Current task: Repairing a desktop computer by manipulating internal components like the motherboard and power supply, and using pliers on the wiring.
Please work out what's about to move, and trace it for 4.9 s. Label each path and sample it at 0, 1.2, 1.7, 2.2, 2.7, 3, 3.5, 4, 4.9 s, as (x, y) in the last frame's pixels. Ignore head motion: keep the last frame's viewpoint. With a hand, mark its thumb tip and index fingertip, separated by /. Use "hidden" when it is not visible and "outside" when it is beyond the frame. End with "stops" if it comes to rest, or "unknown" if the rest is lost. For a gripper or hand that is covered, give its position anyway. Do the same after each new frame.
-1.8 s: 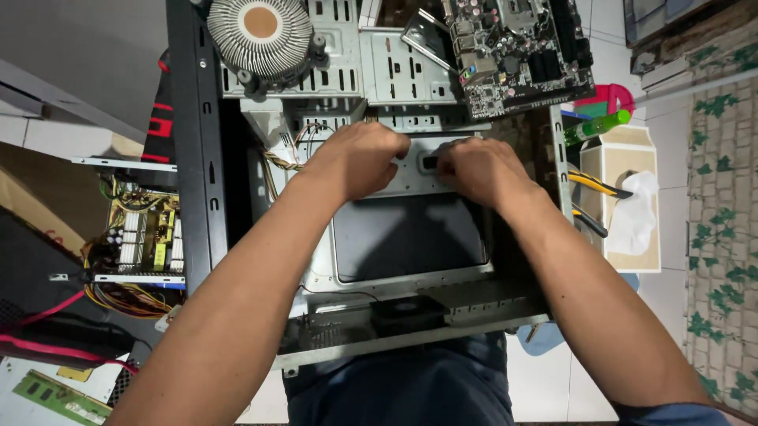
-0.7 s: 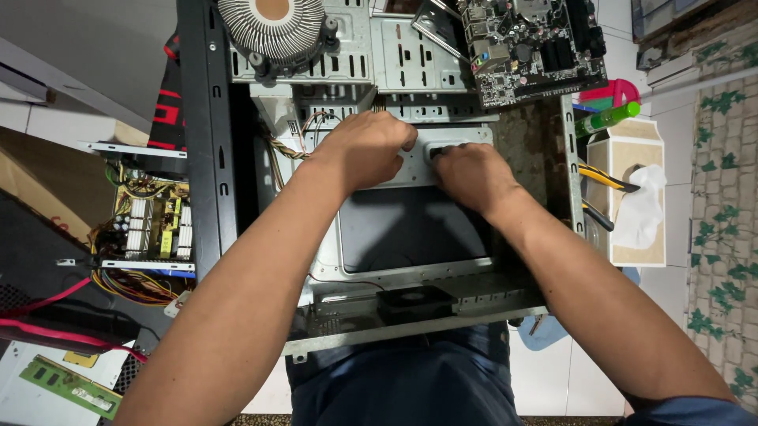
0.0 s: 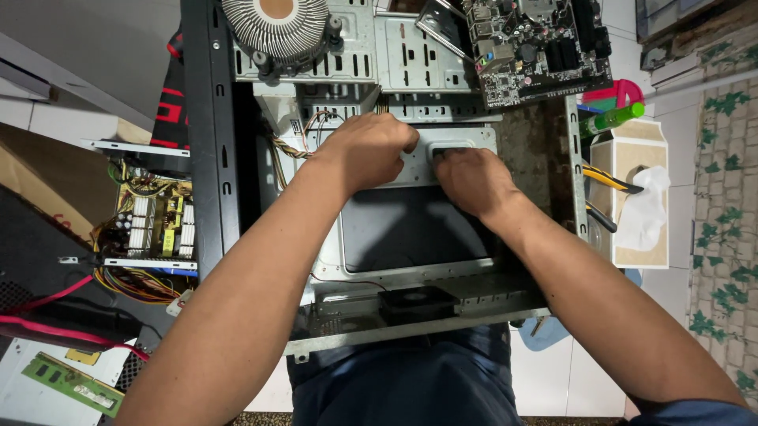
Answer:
right hand: (449, 167)/(447, 175) (452, 171)/(449, 181) (448, 172)/(450, 181) (450, 163)/(452, 175) (449, 165)/(451, 175) (448, 170)/(450, 178) (470, 149)/(472, 153) (448, 167)/(447, 167) (442, 166)/(438, 168)

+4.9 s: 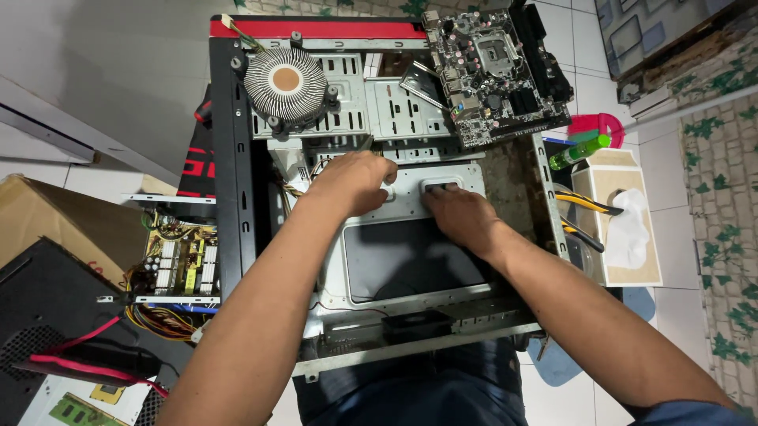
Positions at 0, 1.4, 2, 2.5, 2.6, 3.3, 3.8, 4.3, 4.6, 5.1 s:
small metal standoff screw: hidden hidden hidden hidden hidden (431, 185) (435, 181) (449, 178) (451, 173) hidden
left hand: (384, 195)/(386, 188) (378, 197)/(384, 191) (377, 196)/(379, 196) (379, 198)/(385, 191) (381, 197)/(386, 190) (430, 193)/(426, 188) (430, 181)/(431, 182) (443, 183)/(447, 177) (449, 180)/(450, 170) (410, 207)/(410, 198)
right hand: (434, 200)/(431, 202) (456, 191)/(453, 183) (445, 205)/(444, 210) (467, 191)/(466, 194) (468, 198)/(463, 196) (432, 186)/(433, 199) (441, 174)/(438, 186) (456, 161)/(448, 181) (456, 167)/(444, 183) (622, 222)/(613, 220)

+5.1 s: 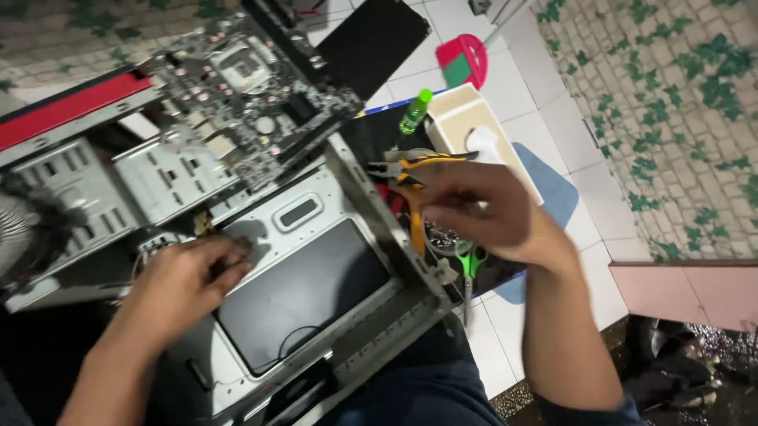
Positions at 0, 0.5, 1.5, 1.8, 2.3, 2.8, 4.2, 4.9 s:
left hand: (243, 268)/(244, 254) (224, 271)/(227, 248) (219, 274)/(223, 250) (221, 274)/(224, 252) (226, 275)/(232, 253) (225, 275)/(231, 253) (230, 256)/(228, 258) (227, 258)/(225, 258)
right hand: (425, 212)/(421, 210) (470, 230)/(462, 219) (466, 233)/(454, 219) (452, 235)/(440, 222) (443, 231)/(442, 225) (441, 230)/(441, 226) (294, 223)/(299, 223) (305, 210)/(316, 211)

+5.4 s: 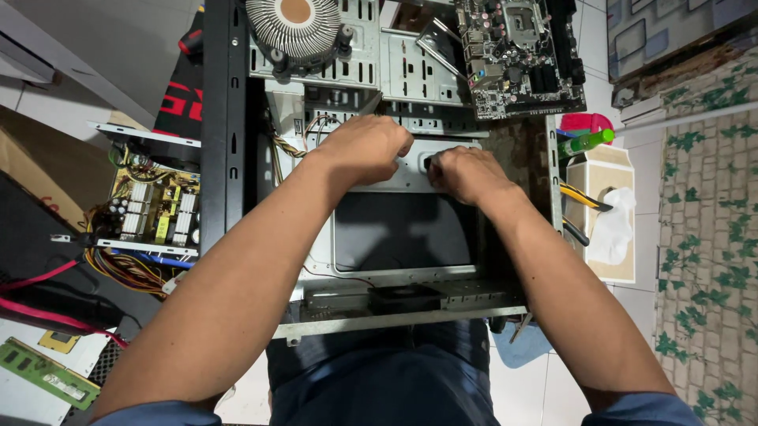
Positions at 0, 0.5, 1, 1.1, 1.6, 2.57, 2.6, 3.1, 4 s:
right hand: (438, 179)/(441, 178) (456, 171)/(457, 172) (453, 172)/(453, 175) (453, 172)/(452, 176) (447, 178)/(444, 185) (452, 174)/(452, 176) (454, 173)/(454, 175) (448, 184)/(444, 184) (454, 184)/(451, 188)

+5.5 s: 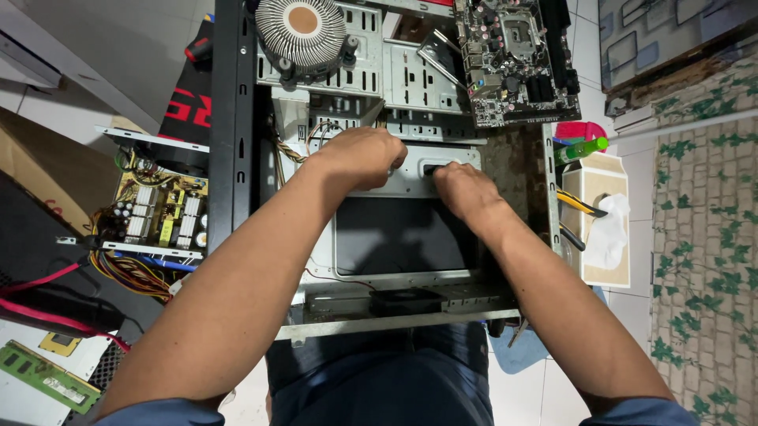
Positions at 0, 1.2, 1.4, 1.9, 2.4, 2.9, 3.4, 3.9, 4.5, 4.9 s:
right hand: (453, 187)/(448, 194) (446, 181)/(445, 183) (445, 190)/(444, 185) (447, 186)/(447, 185) (454, 175)/(456, 183) (452, 178)/(455, 188) (460, 177)/(466, 176) (450, 187)/(445, 177) stops

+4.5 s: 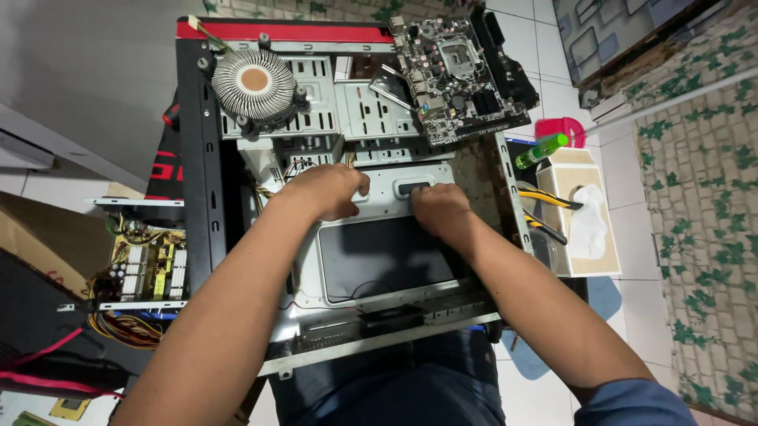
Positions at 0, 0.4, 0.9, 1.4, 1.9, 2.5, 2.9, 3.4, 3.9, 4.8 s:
left hand: (355, 212)/(360, 198) (355, 211)/(360, 198) (356, 211)/(361, 199) (356, 213)/(360, 201) (357, 213)/(362, 201) (373, 199)/(355, 201) (359, 202)/(344, 201) (352, 202)/(353, 189) (354, 204)/(357, 191) (359, 206)/(360, 195)
right hand: (421, 199)/(421, 199) (419, 198)/(418, 199) (423, 201)/(420, 197) (420, 205)/(422, 203) (422, 196)/(433, 200) (583, 280)/(580, 277) (569, 280)/(557, 272) (554, 273)/(544, 259) (549, 268)/(544, 261) (540, 259)/(543, 258)

